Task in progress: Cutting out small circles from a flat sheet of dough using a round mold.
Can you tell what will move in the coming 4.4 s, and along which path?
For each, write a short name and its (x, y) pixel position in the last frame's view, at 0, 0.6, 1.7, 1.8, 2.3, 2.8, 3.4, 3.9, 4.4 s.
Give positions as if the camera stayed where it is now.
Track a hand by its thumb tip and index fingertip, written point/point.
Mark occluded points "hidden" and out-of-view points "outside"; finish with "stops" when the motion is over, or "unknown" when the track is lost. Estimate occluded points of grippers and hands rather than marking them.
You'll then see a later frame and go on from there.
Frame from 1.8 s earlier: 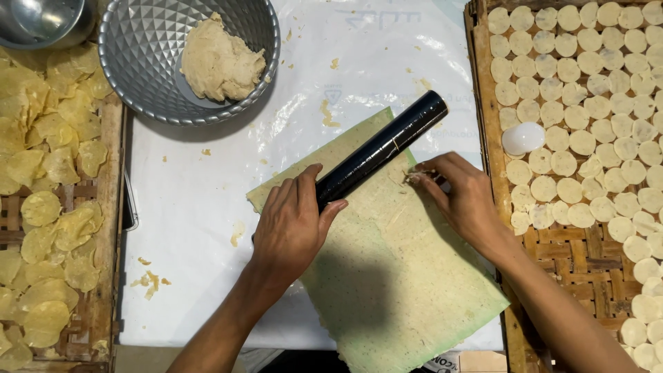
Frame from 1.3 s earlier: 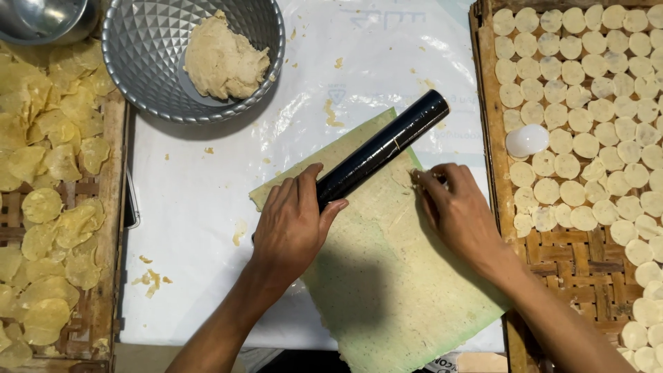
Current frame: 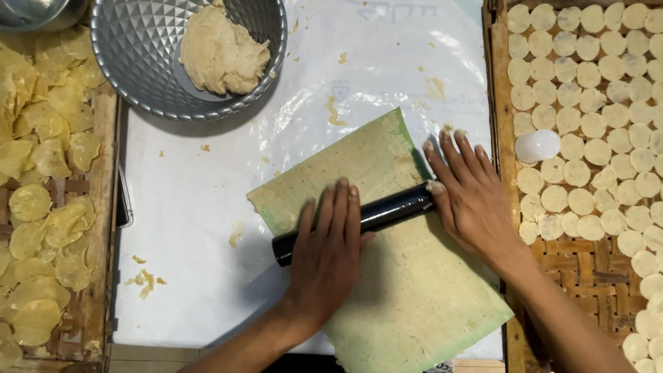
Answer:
black rolling pin: (381, 212) (374, 197) (378, 172) (373, 170) (364, 151) (395, 225) (387, 255) (372, 208) (377, 228)
left hand: (374, 230)/(353, 190) (380, 216)/(339, 158) (362, 171)/(348, 169) (367, 177)/(349, 167) (360, 175)/(342, 142) (385, 224)/(379, 200) (382, 269)/(384, 245) (376, 208)/(344, 161) (359, 241)/(360, 212)
right hand: (433, 185)/(428, 144) (421, 163)/(421, 117) (467, 118)/(468, 91) (432, 133)/(431, 96) (420, 75)/(425, 49) (457, 169)/(475, 134) (457, 228)/(464, 214) (401, 173)/(406, 127) (429, 250)/(436, 208)

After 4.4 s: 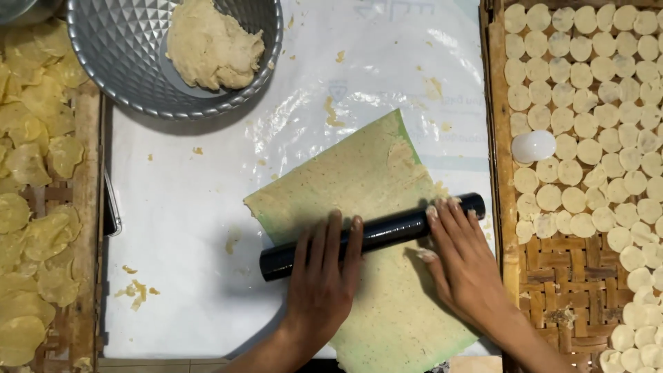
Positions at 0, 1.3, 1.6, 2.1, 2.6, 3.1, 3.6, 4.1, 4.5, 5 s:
black rolling pin: (373, 235) (340, 168) (337, 140) (347, 121) (355, 106) (361, 182) (334, 116) (329, 114) (324, 112) (313, 99)
left hand: (356, 251)/(356, 221) (366, 176)/(314, 120) (352, 147)/(315, 92) (332, 125)/(312, 86) (358, 139)/(330, 99) (363, 200)/(343, 169) (300, 151)/(289, 109) (308, 138)/(279, 111) (297, 130)/(272, 124) (293, 125)/(271, 139)
right hand: (425, 255)/(432, 214) (383, 139)/(382, 94) (365, 72)/(368, 31) (444, 15)/outside (478, 105)/(466, 77) (395, 175)/(397, 131) (345, 35)/outside (421, 98)/(427, 102) (413, 85)/(419, 85) (353, 66)/(374, 52)

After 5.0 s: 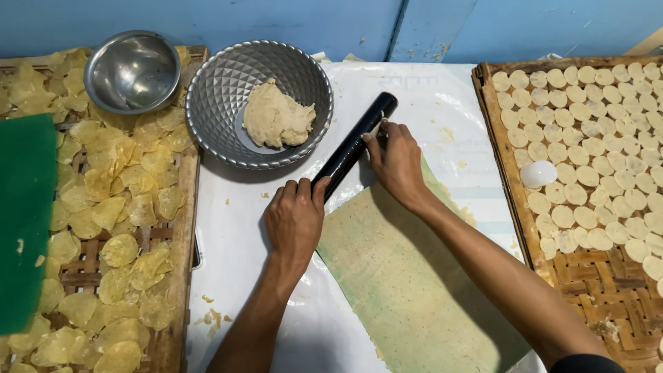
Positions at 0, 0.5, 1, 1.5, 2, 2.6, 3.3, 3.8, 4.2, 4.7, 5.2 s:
black rolling pin: (341, 162) (343, 159) (344, 156) (340, 156) (325, 157) stops
left hand: (327, 181)/(310, 195) (328, 177)/(309, 193) (348, 194)/(311, 187) (337, 190)/(321, 177) (325, 190)/(304, 176) (322, 191)/(302, 176) (317, 190)/(297, 176) (319, 188)/(296, 175) (317, 190)/(298, 176) (325, 188)/(301, 174) (325, 188)/(299, 175)
right hand: (367, 139)/(381, 129) (411, 117)/(406, 112) (389, 109)/(395, 104) (373, 111)/(381, 108) (373, 138)/(371, 122) (307, 116)/(307, 99) (292, 109)/(291, 112) (291, 104)/(293, 97) (298, 126)/(307, 115) (308, 104)/(309, 110) (321, 89)/(304, 75)

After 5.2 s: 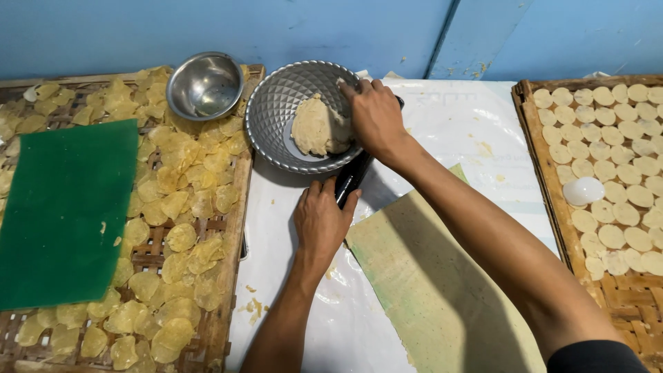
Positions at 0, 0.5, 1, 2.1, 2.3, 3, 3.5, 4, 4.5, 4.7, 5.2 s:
green sheet with flattened dough: (450, 275) (450, 275) (469, 288) (458, 279) stops
small white round mold: (583, 191) (591, 185) (599, 180) (378, 210) (380, 213) (402, 202) (404, 204) (403, 205) (406, 206) (407, 204) (429, 202)
left hand: (357, 194)/(333, 181) (356, 233)/(339, 221) (365, 237)/(369, 213) (357, 219)/(360, 192) (356, 219)/(361, 193) (355, 219)/(366, 195) (352, 214)/(363, 194) (354, 215)/(363, 193) (356, 219)/(367, 200) stops
right hand: (357, 103)/(343, 90) (512, 152)/(524, 158) (583, 179)/(619, 171) (380, 222)/(392, 202) (382, 226)/(390, 206) (400, 214)/(406, 189) (406, 217)/(410, 191) (398, 213)/(405, 200) (400, 218)/(406, 201) (407, 214)/(409, 193) (426, 213)/(431, 190)

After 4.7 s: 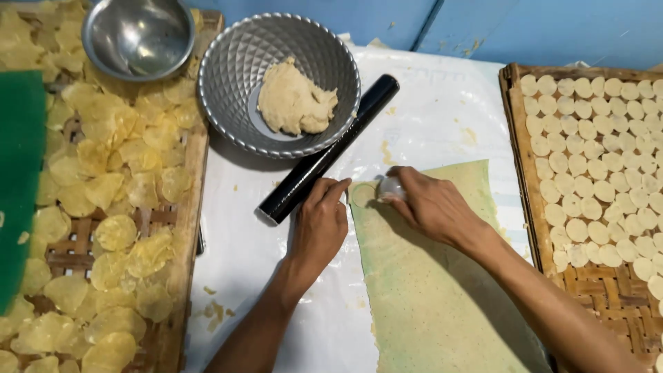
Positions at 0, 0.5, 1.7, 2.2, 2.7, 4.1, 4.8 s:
small white round mold: (392, 189) (413, 188) (445, 177) (429, 179) (424, 182) (453, 179) (484, 180)
left hand: (334, 204)/(349, 183) (333, 203)/(347, 179) (349, 210)/(343, 179) stops
right hand: (391, 199)/(393, 176) (409, 200)/(415, 175) (439, 187)/(447, 163) (426, 189)/(432, 169) (419, 185)/(428, 178) (444, 184)/(452, 176) (479, 191)/(491, 168)

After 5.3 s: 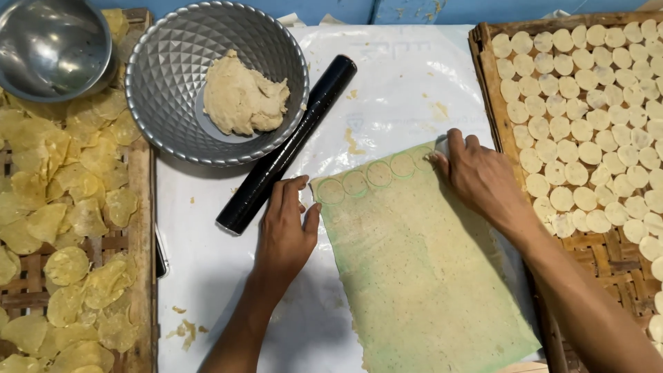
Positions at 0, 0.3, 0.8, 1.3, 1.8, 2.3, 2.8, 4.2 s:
small white round mold: (445, 150) (445, 151) (355, 218) (335, 216) (336, 215) (369, 211) (362, 205) (385, 196)
right hand: (437, 157)/(451, 150) (436, 158)/(448, 145) (351, 234)/(353, 203) (329, 230)/(342, 203) (331, 233)/(336, 208) (367, 227)/(375, 196) (353, 217)/(364, 192) (377, 207)/(391, 187)

